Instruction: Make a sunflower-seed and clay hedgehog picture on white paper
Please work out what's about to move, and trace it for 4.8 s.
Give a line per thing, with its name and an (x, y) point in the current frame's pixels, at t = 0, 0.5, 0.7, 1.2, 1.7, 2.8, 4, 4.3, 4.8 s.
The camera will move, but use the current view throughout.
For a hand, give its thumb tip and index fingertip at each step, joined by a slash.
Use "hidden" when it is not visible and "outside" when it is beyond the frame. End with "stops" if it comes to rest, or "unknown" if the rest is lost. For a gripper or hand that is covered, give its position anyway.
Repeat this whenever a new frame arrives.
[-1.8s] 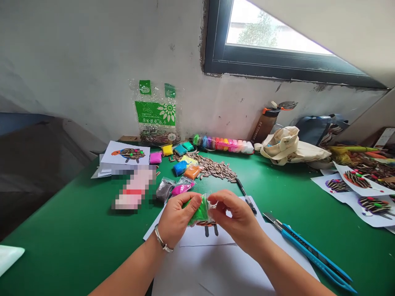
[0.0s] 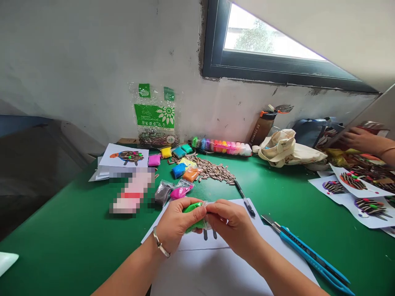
bag of green clay: (196, 216) (195, 219) (194, 220) (195, 221) (195, 219) (197, 216) (196, 215) (195, 214) (190, 209)
left hand: (210, 208)/(207, 206) (211, 216)/(210, 209) (210, 217)/(209, 211) (210, 216)/(208, 211) (210, 213)/(208, 209) (211, 215)/(208, 209) (211, 211)/(208, 207) (209, 210)/(206, 205) (201, 201)/(199, 197)
right hand: (208, 213)/(201, 215) (209, 218)/(203, 224) (209, 220)/(202, 224) (208, 220)/(203, 226) (208, 218)/(200, 216) (210, 218)/(206, 223) (210, 217)/(212, 223) (211, 215)/(206, 214) (219, 193)/(218, 204)

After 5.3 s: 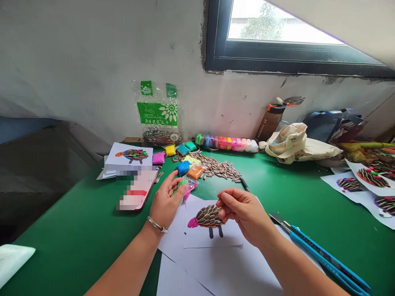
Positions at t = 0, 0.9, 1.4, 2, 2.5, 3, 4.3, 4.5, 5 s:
bag of green clay: (181, 187) (170, 195) stops
left hand: (186, 184)/(177, 172) (216, 209)/(221, 211) (215, 204)/(217, 214) (215, 203)/(216, 218) (216, 207)/(215, 214) (215, 205)/(215, 216) (216, 209)/(212, 216) stops
right hand: (223, 193)/(220, 199) (213, 220)/(206, 191) (217, 208)/(208, 210) (214, 212)/(208, 208) (215, 212)/(208, 212) (215, 211)/(209, 212) (215, 212)/(210, 218) (215, 214)/(207, 211) (215, 215)/(207, 215)

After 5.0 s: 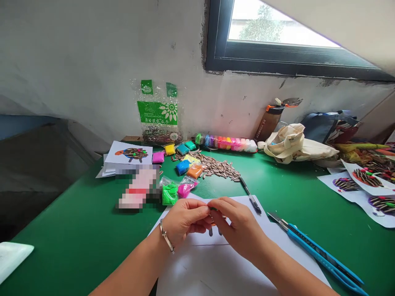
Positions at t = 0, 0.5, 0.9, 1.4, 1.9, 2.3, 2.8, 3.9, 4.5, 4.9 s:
left hand: (215, 208)/(212, 215) (215, 208)/(211, 215) (214, 208)/(210, 216) (214, 208)/(209, 217) (213, 206)/(208, 215) (209, 199)/(206, 203) (207, 198)/(203, 204) (206, 194)/(202, 206) (207, 197)/(205, 203) (206, 196)/(205, 202)
right hand: (214, 212)/(207, 213) (213, 212)/(207, 215) (214, 212)/(209, 215) (214, 210)/(214, 220) (215, 208)/(215, 217) (222, 199)/(215, 204) (225, 195)/(221, 203) (222, 199)/(226, 213) (223, 200)/(224, 209) (223, 203)/(218, 208)

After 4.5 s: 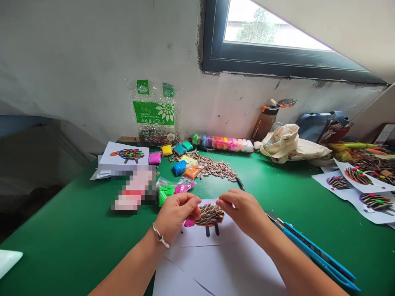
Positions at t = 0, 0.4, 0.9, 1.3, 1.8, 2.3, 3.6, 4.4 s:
left hand: (203, 198)/(202, 204) (203, 197)/(201, 203) (202, 197)/(200, 202) (202, 198)/(201, 203) (202, 197)/(201, 202) (209, 204)/(210, 201) (194, 216)/(196, 221) (194, 217)/(195, 223)
right hand: (219, 201)/(221, 210) (220, 203)/(215, 208) (225, 208)/(217, 215) (225, 210)/(218, 220) (226, 210)/(220, 220) (213, 209)/(204, 205) (206, 216)/(201, 217) (207, 219)/(207, 226)

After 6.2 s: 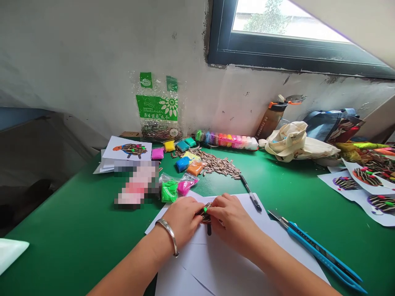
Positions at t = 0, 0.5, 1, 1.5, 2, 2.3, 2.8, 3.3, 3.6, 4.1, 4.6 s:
left hand: (200, 216)/(202, 221) (201, 213)/(206, 218) (201, 215)/(204, 220) (200, 214)/(202, 221) (200, 215)/(202, 221) (200, 215)/(203, 221) (201, 215)/(203, 222) (201, 215)/(203, 222) (201, 216)/(204, 221) (200, 216)/(203, 221) (191, 204)/(196, 196)
right hand: (213, 215)/(211, 223) (216, 213)/(210, 222) (214, 215)/(210, 222) (214, 216)/(208, 223) (212, 217)/(206, 223) (215, 215)/(207, 221) (214, 217)/(208, 223) (214, 217)/(210, 224) (214, 216)/(208, 223) (214, 217)/(208, 223) (235, 197)/(226, 201)

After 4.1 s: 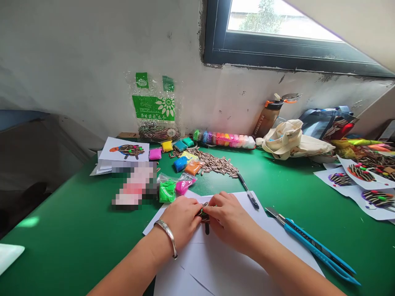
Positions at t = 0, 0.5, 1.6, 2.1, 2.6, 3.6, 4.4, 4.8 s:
bag of magenta clay: (183, 186) (183, 186) (183, 186) (183, 186) (183, 186) (183, 186) (187, 180) (191, 192)
left hand: (198, 216)/(201, 220) (189, 203)/(193, 196) (171, 187)/(173, 179) (173, 192)/(178, 169) (183, 191)/(182, 168) (180, 193)/(180, 175) (181, 189)/(180, 172) (197, 194)/(192, 177)
right hand: (212, 216)/(206, 222) (232, 195)/(223, 199) (226, 203)/(220, 212) (227, 199)/(220, 207) (227, 199)/(222, 206) (216, 184)/(214, 193) (195, 173)/(197, 175) (205, 189)/(210, 192)

